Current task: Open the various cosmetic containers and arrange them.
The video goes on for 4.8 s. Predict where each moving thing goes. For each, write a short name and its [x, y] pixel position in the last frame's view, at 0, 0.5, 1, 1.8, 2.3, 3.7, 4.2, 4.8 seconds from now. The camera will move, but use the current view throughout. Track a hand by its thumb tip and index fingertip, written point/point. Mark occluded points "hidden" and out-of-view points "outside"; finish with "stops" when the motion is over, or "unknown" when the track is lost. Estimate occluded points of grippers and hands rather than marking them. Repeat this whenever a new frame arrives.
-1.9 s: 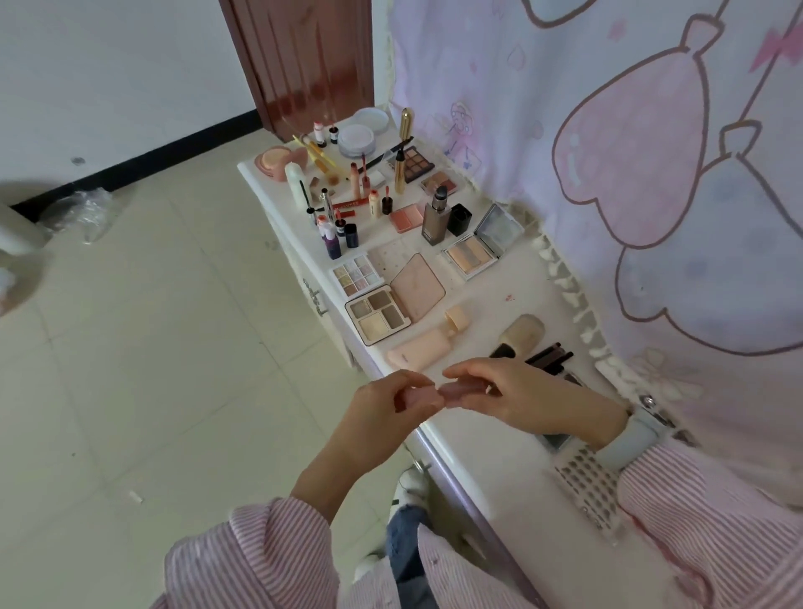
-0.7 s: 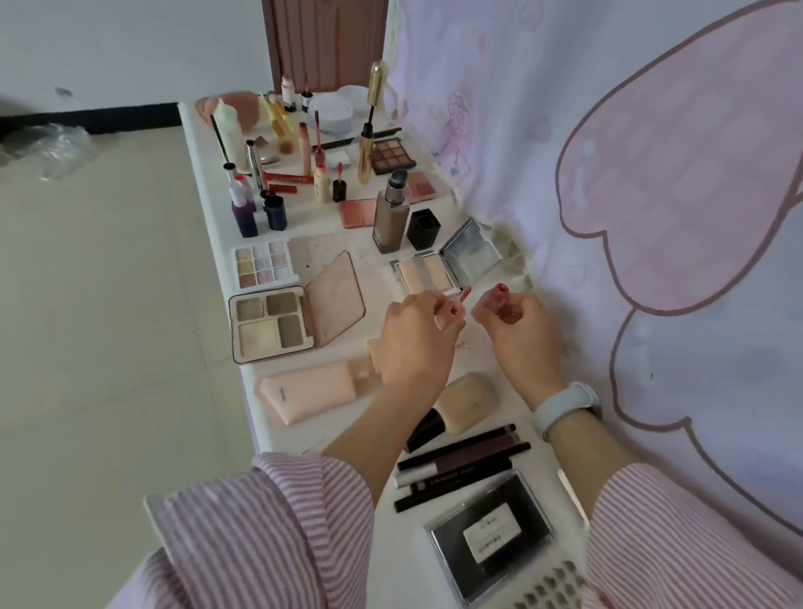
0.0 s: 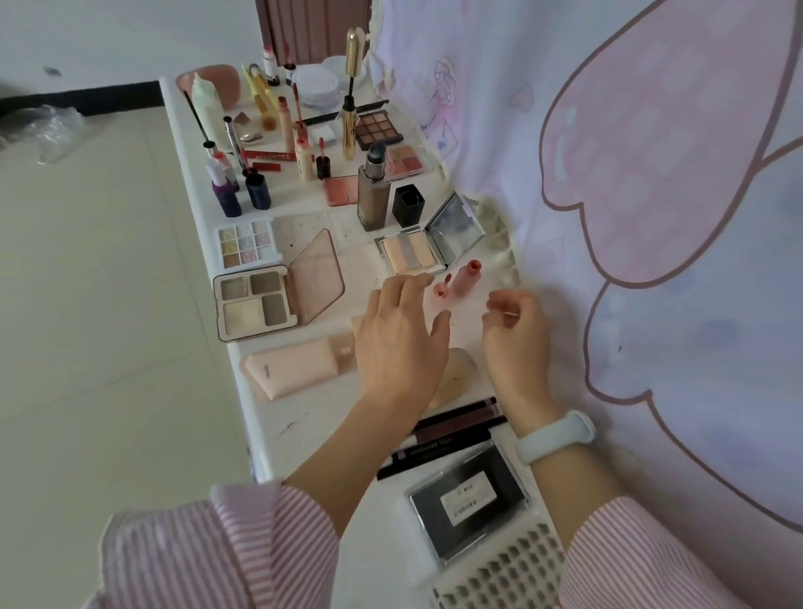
beige foundation bottle: [455, 377] [431, 393] [398, 416] [331, 484] [326, 479] [298, 465] [280, 460] [297, 459]
black foundation cap with wand: [396, 398] [393, 397] [417, 384] [352, 475] [338, 468] [326, 425] [348, 420] [329, 424]
left hand: [443, 307]/[429, 272] [323, 446]/[332, 424] [359, 467]/[336, 409] [358, 500]/[341, 449] [348, 502]/[329, 449] [313, 482]/[304, 431] [300, 474]/[285, 421] [315, 469]/[301, 419]
right hand: [492, 305]/[489, 284] [417, 394]/[392, 363] [393, 395]/[396, 384] [345, 443]/[335, 411] [348, 463]/[327, 426] [346, 421]/[329, 402] [377, 418]/[352, 403] [356, 424]/[328, 405]

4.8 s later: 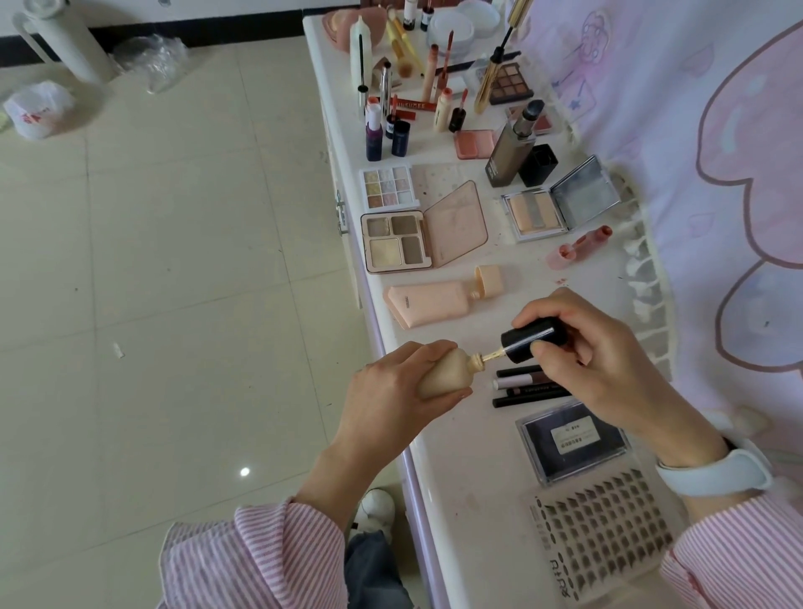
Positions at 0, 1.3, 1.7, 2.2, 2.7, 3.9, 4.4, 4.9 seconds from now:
beige foundation bottle: [447, 374] [568, 284] [574, 275] stops
black foundation cap with wand: [533, 339] [612, 276] [610, 267] stops
slim dark red lip gloss with silver cap: [532, 378] [532, 378] [532, 378] [532, 378] [532, 379] [483, 389] [452, 386] [462, 394]
left hand: [469, 382]/[454, 343] [589, 295]/[571, 261] [589, 286]/[570, 252] [555, 307]/[549, 270] [475, 379]/[481, 359] [471, 403]/[465, 385] [427, 395]/[433, 393] [428, 398]/[439, 399]
right hand: [536, 347]/[514, 328] [597, 277]/[604, 268] [593, 273]/[599, 262] [605, 321]/[612, 296] [529, 381]/[523, 351] [534, 360]/[528, 387] [510, 377]/[495, 355] [508, 362]/[488, 376]

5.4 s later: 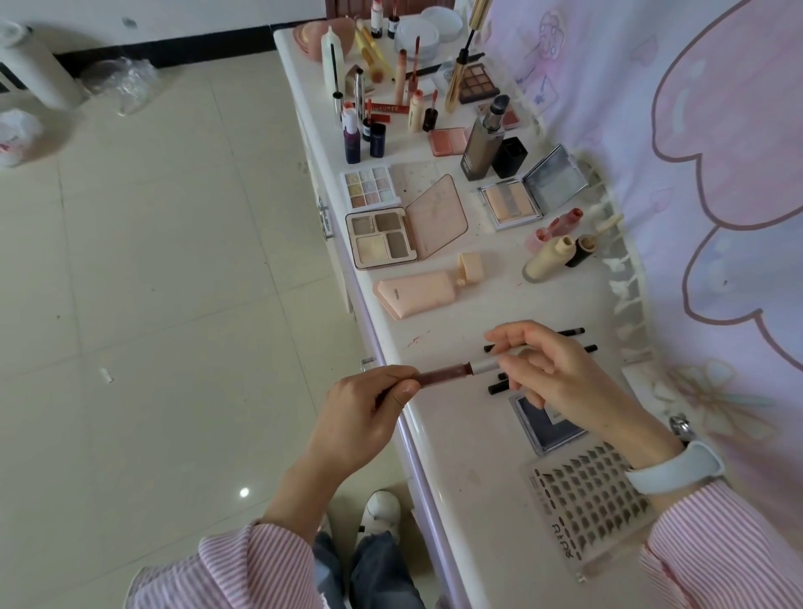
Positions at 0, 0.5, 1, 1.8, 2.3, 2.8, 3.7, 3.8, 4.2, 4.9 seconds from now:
slim dark red lip gloss with silver cap: [443, 374] [433, 364] [443, 360] [590, 283] [613, 264] stops
black makeup pencil with pink band: [537, 339] [537, 339] [537, 339] [537, 339] [537, 339] [537, 339] [533, 340] [533, 338] [499, 357] [477, 381]
black pencil cap: [500, 346] [500, 346] [500, 346] [500, 346] [500, 346] [500, 346] [501, 344] [501, 344] [465, 358] hidden
left hand: [413, 376]/[423, 375] [403, 372]/[416, 378] [417, 377]/[435, 372] [450, 377]/[444, 349] [454, 376]/[448, 347] [455, 371]/[448, 347] [455, 377]/[448, 346] [455, 376]/[448, 347] [460, 365]/[444, 328] [442, 389]/[438, 396]
right hand: [495, 356]/[481, 341] [522, 317]/[521, 313] [536, 302]/[538, 302] [577, 288]/[572, 280] [604, 269]/[604, 262] [584, 278]/[588, 278] [546, 348]/[538, 328] [541, 349]/[535, 333] [507, 361]/[503, 355] [486, 374]/[472, 372]

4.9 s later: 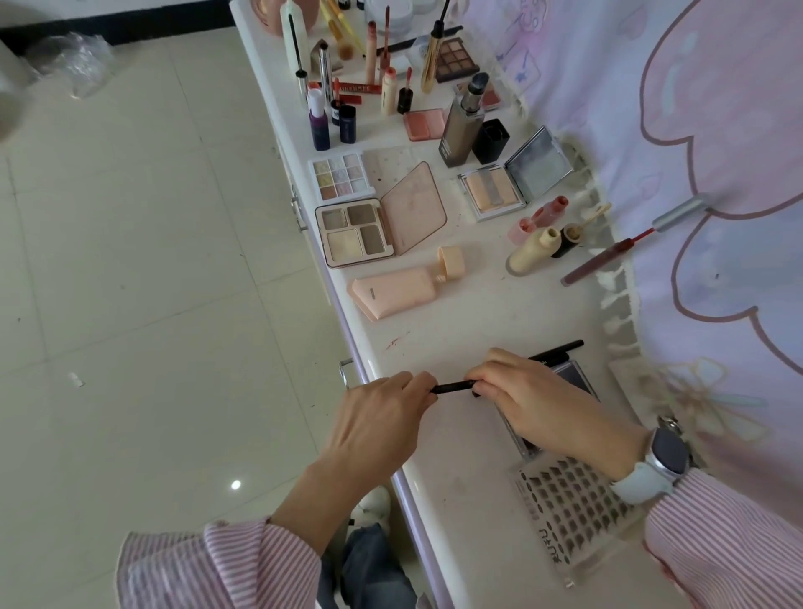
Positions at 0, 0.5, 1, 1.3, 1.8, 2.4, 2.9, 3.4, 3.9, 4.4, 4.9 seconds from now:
black makeup pencil with pink band: [459, 385] [462, 376] [479, 321] [450, 315] [449, 322] stops
black pencil cap: hidden hidden hidden [448, 358] [436, 343] stops
black makeup pencil with pink band: [518, 370] [518, 370] [518, 370] [518, 370] [520, 350] [501, 320] [479, 361] [492, 328] [477, 354] [464, 351] [464, 351]
black pencil cap: hidden hidden hidden hidden hidden [451, 358] [447, 374] [404, 383] [457, 388] [451, 358] [445, 360]
all-black eyeliner pencil: [503, 383] [503, 383] [503, 383] [503, 383] [503, 383] [503, 383] [503, 383] [503, 383] [503, 383] [503, 383] [481, 387]
left hand: [423, 395]/[419, 402] [433, 382]/[430, 398] [385, 373]/[405, 330] [426, 358]/[443, 348] [426, 366]/[438, 348] [457, 367]/[452, 337] [445, 373]/[448, 370] [402, 381]/[405, 366] [445, 378]/[449, 378] [442, 368]/[439, 352] [426, 411]/[423, 393]
right hand: [469, 378]/[455, 375] [471, 374]/[461, 376] [504, 322]/[499, 310] [473, 323]/[467, 302] [499, 368]/[501, 364] [514, 303]/[514, 289] [479, 345]/[476, 356] [520, 326]/[506, 320] [494, 353]/[485, 347] [490, 386]/[495, 372] [480, 380]/[479, 381]

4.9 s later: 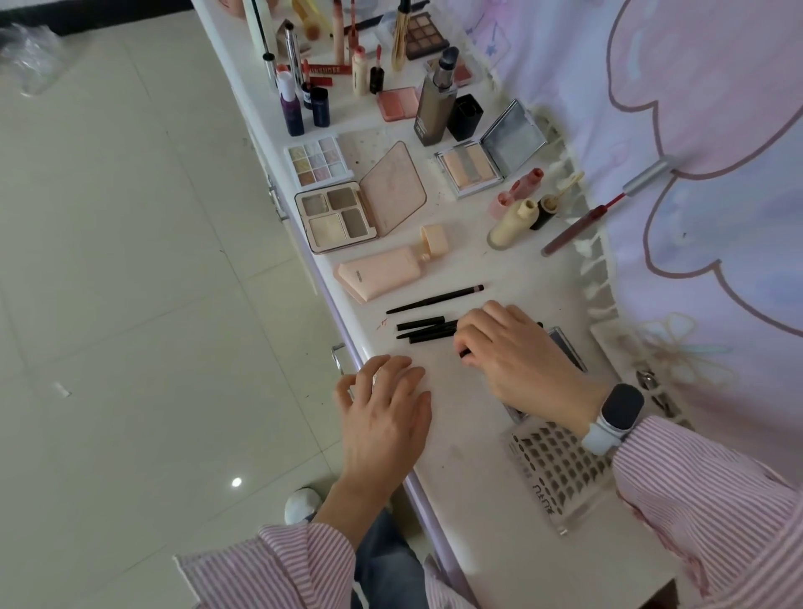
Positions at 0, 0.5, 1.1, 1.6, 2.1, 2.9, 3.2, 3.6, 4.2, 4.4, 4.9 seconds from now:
all-black eyeliner pencil: [469, 353] [482, 347] [469, 405] [439, 392] [465, 349] [448, 342] stops
black eyeliner cap: hidden [497, 322] [491, 384] [522, 330] [488, 368] [463, 373] stops
black mirrored powder compact: [545, 373] [545, 373] [545, 373] [545, 373] [545, 373] [535, 376] [538, 375] [552, 380] [486, 427] [459, 438] [466, 435]
left hand: [419, 385]/[415, 369] [462, 355]/[468, 343] [460, 396]/[466, 373] [415, 394]/[418, 383] [447, 351]/[436, 342] [410, 412]/[395, 375] [411, 415]/[395, 378] [413, 419]/[399, 387] [454, 377]/[468, 382] [457, 386]/[451, 374] [471, 390]/[455, 379]
right hand: [469, 352]/[468, 353] [503, 311]/[497, 307] [480, 380]/[472, 382] [525, 333]/[514, 321] [497, 362]/[490, 365] [554, 389]/[503, 333] [549, 385]/[506, 329] [543, 388]/[536, 340] [479, 425]/[467, 401] [467, 426]/[441, 400] [470, 424]/[440, 397]

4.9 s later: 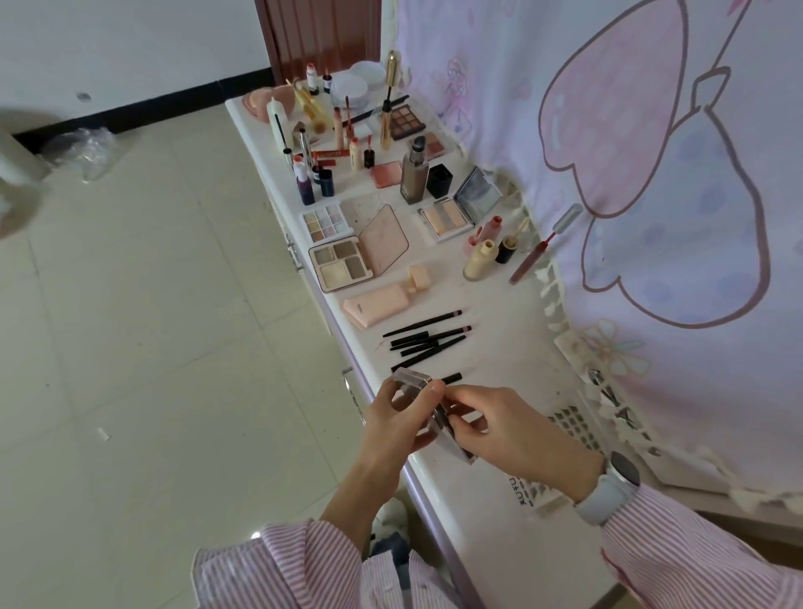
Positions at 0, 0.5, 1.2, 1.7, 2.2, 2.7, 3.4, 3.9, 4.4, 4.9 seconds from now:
black mirrored powder compact: [437, 414] [441, 415] [481, 374] [503, 331] [490, 324] [489, 326] [493, 329] stops
left hand: [442, 384]/[433, 380] [447, 382]/[435, 378] [437, 345]/[468, 354] [442, 400]/[395, 352] [443, 417]/[376, 364] [443, 420]/[378, 368] [444, 421]/[379, 367] [442, 420]/[379, 368] [441, 420]/[378, 367] [414, 419]/[385, 382]
right hand: [441, 409]/[419, 391] [450, 417]/[437, 418] [537, 342]/[524, 337] [542, 321]/[548, 306] [535, 314]/[540, 293] [536, 319]/[539, 295] [537, 321]/[541, 295] [535, 481]/[498, 423] [538, 483]/[496, 404] [532, 458]/[503, 423]

